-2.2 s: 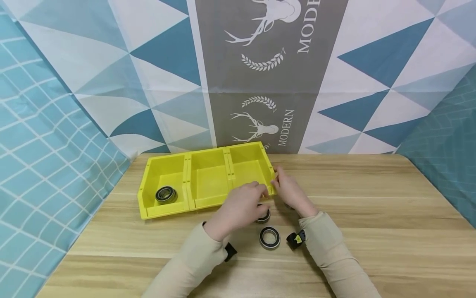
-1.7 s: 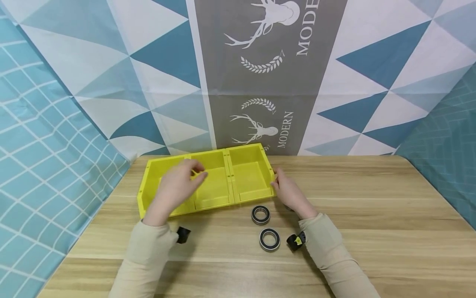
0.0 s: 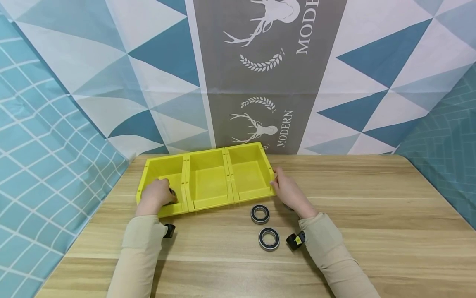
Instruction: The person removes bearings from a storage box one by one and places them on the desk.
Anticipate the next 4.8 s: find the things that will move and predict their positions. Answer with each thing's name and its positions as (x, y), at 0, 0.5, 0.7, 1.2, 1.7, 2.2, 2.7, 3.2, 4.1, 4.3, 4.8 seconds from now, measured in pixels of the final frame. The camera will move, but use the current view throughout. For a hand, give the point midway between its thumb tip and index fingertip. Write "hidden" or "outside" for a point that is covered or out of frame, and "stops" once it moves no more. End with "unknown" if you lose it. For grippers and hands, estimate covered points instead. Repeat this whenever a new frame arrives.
black and silver ring bearing: (169, 195) (169, 195) (169, 196) (169, 194) (168, 188) (168, 185) (167, 182) (177, 181) (210, 198) (218, 203) (234, 219)
left hand: (166, 197) (164, 200) (164, 199) (164, 198) (164, 190) (164, 184) (164, 180) (174, 181) (208, 203) (216, 209) (231, 225)

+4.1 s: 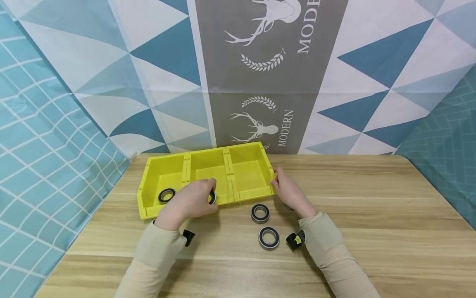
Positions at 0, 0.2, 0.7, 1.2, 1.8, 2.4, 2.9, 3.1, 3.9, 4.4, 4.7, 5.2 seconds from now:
black and silver ring bearing: (210, 197) (218, 202) (234, 217) (236, 221) (236, 222) (236, 222) (231, 222) stops
left hand: (208, 202) (217, 208) (231, 224) (233, 228) (233, 228) (234, 228) (225, 201) (194, 178) (172, 195) (171, 199) stops

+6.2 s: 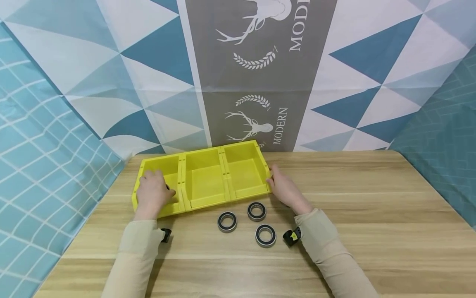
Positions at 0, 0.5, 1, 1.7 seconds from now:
black and silver ring bearing: (165, 188) (166, 189) (184, 195) (202, 218)
left hand: (160, 187) (159, 188) (181, 195) (201, 222)

